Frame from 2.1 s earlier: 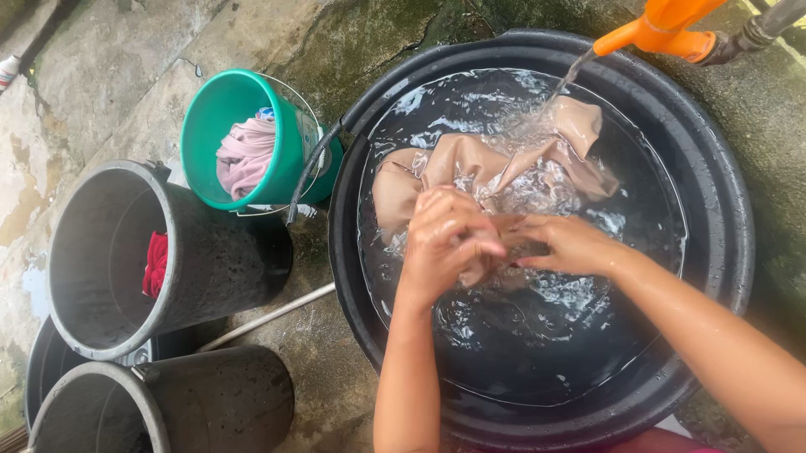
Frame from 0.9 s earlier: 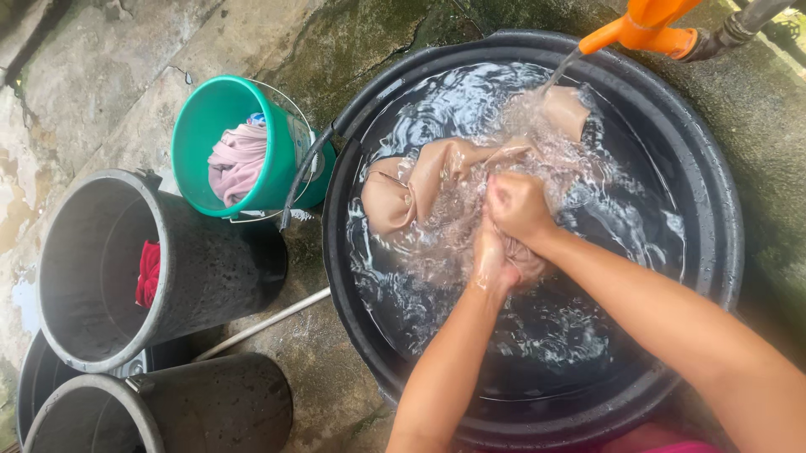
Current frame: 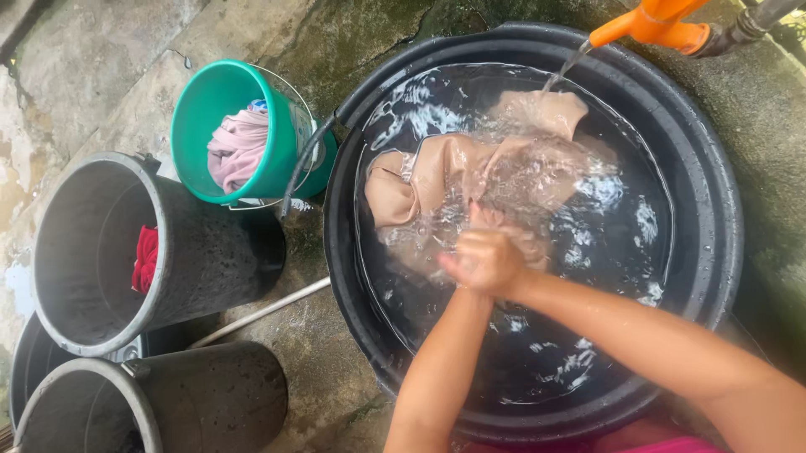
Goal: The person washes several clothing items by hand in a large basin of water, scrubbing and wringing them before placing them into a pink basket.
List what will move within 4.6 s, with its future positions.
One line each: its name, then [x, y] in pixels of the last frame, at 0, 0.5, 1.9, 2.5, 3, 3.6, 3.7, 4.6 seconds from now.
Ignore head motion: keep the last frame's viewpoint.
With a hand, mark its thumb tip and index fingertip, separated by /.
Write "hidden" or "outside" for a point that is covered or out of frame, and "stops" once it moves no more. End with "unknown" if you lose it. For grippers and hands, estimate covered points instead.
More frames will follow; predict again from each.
beige trousers: [485, 182] [491, 202] [487, 184] [491, 193] [479, 199] [505, 209] [510, 202] [523, 239]
left hand: [486, 208]/[502, 208] [449, 199]/[450, 198] [452, 209]/[463, 218] [464, 283]/[466, 258] [509, 229]/[498, 217] [480, 200]/[494, 202] [479, 202]/[494, 204] [491, 269]/[477, 229]
right hand: [447, 258]/[464, 257] [555, 161]/[559, 161] [466, 228]/[473, 237] [537, 195]/[523, 174] [569, 167]/[566, 153] [443, 295]/[456, 280] [459, 243]/[465, 241] [530, 181]/[529, 179]

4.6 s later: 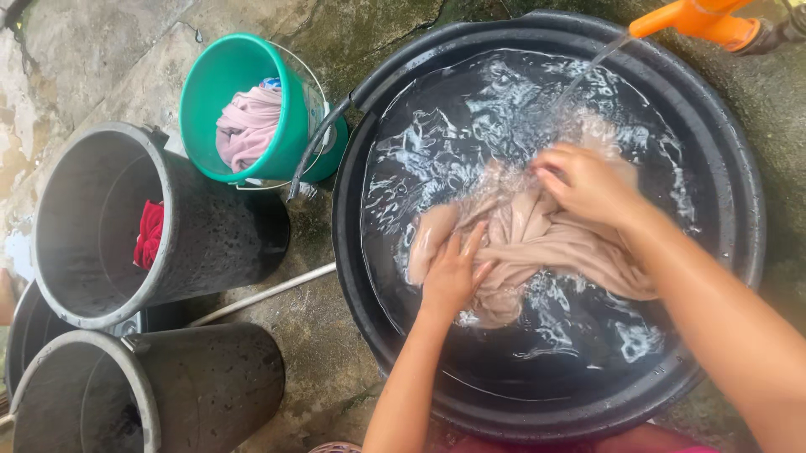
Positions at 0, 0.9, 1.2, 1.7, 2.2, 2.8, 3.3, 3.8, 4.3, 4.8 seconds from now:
beige trousers: [529, 237] [524, 247] [507, 246] [518, 240] [514, 245] [515, 243] [512, 241] [513, 235] [499, 243] [495, 239]
left hand: [494, 265]/[482, 224] [471, 233]/[467, 235] [402, 229]/[408, 243] [471, 205]/[492, 200] [463, 233]/[465, 224] [469, 257]/[460, 251] [453, 235]/[438, 234] [492, 277]/[459, 274] [395, 244]/[363, 235] [383, 226]/[370, 220]
right hand: [539, 178]/[538, 176] [542, 163]/[532, 156] [558, 157]/[558, 138] [446, 247]/[460, 244] [580, 148]/[593, 153] [549, 186]/[564, 170] [546, 201]/[543, 204] [532, 247]/[517, 235] [567, 235]/[565, 228] [597, 231]/[607, 207]

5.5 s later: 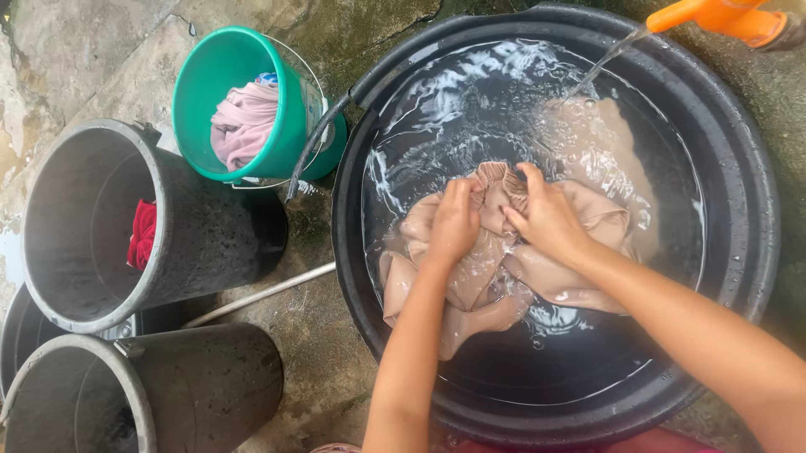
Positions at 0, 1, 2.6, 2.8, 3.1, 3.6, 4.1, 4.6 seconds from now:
beige trousers: [504, 245] [607, 297] [487, 130] [465, 223] [552, 272] [595, 243] [582, 257] [562, 246]
right hand: [508, 206]/[522, 171] outside [527, 205]/[534, 174] [558, 181]/[558, 157] [558, 216]/[574, 130] [617, 239]/[618, 151] [631, 193]/[690, 111] [558, 305]/[582, 134]

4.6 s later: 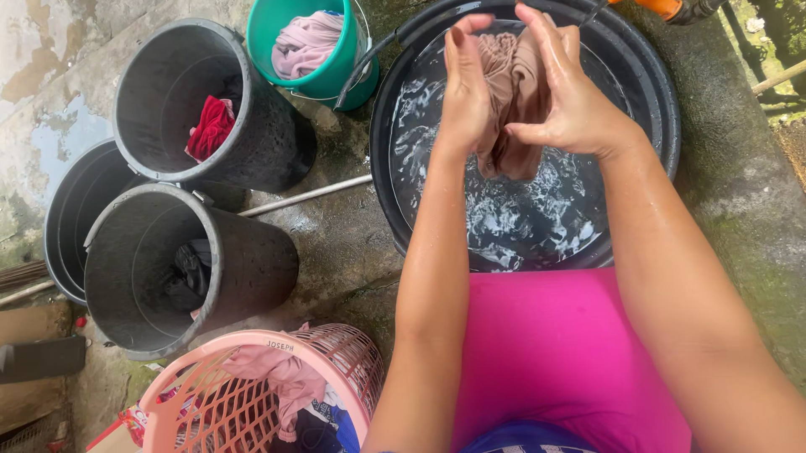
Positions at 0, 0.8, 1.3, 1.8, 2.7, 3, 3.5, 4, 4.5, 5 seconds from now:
beige trousers: [510, 101] [503, 114] [510, 128] [520, 64] [546, 72] [517, 77] [518, 137] [535, 90] [522, 30] [538, 96]
left hand: [463, 42]/[485, 26] [491, 6]/outside [448, 82]/[454, 75] [446, 118]/[488, 117] [463, 98]/[462, 69] [475, 92]/[512, 97] [479, 101]/[483, 88] [454, 74]/[470, 65] [534, 25]/[523, 20] [627, 122]/[620, 115]
right hand: [504, 136]/[523, 9] [494, 84]/[499, 50] [507, 110]/[511, 98] [523, 45]/[515, 22] [579, 19]/[585, 2] [520, 73]/[499, 51] [529, 201]/[518, 186] [559, 82]/[565, 65] outside/[556, 1] [480, 71]/[483, 70]

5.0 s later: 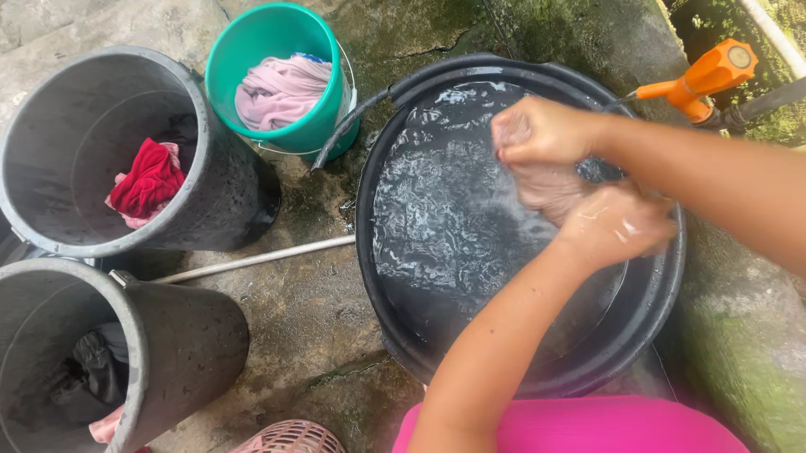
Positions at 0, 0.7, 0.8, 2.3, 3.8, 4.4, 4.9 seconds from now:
beige trousers: [554, 189] [480, 236] [479, 233] [296, 242] [91, 362] stops
pink satin garment: hidden hidden hidden outside [173, 438] outside [353, 217]
left hand: [652, 237]/[645, 228] [535, 257]/[538, 244] [537, 258]/[541, 245] [188, 302]/[164, 287] [186, 432]/[164, 416] outside [249, 93]/[196, 63]
right hand: [504, 159]/[506, 158] [450, 212]/[466, 213] [451, 208]/[467, 209] [332, 162]/[308, 188] [243, 420]/[176, 386] [63, 411]/[24, 413] unknown

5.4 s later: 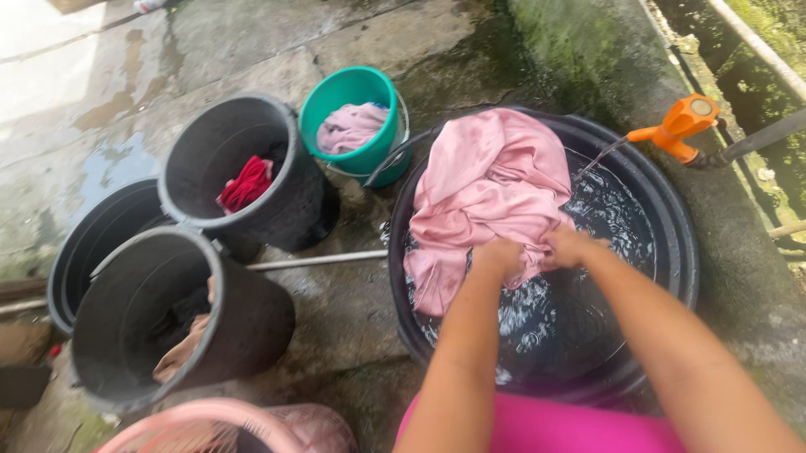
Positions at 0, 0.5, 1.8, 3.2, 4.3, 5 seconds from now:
pink satin garment: [485, 201] [489, 209] [521, 276] [536, 295] [538, 291] [554, 282]
left hand: [522, 269]/[516, 253] [519, 279]/[512, 271] [500, 227]/[506, 223] [486, 217]/[504, 219] [492, 219]/[487, 223] [506, 215]/[518, 220]
right hand: [541, 262]/[541, 237] [552, 296]/[549, 292] [529, 217]/[519, 213] [471, 245]/[480, 249] [561, 245]/[560, 247] [505, 236]/[505, 237]

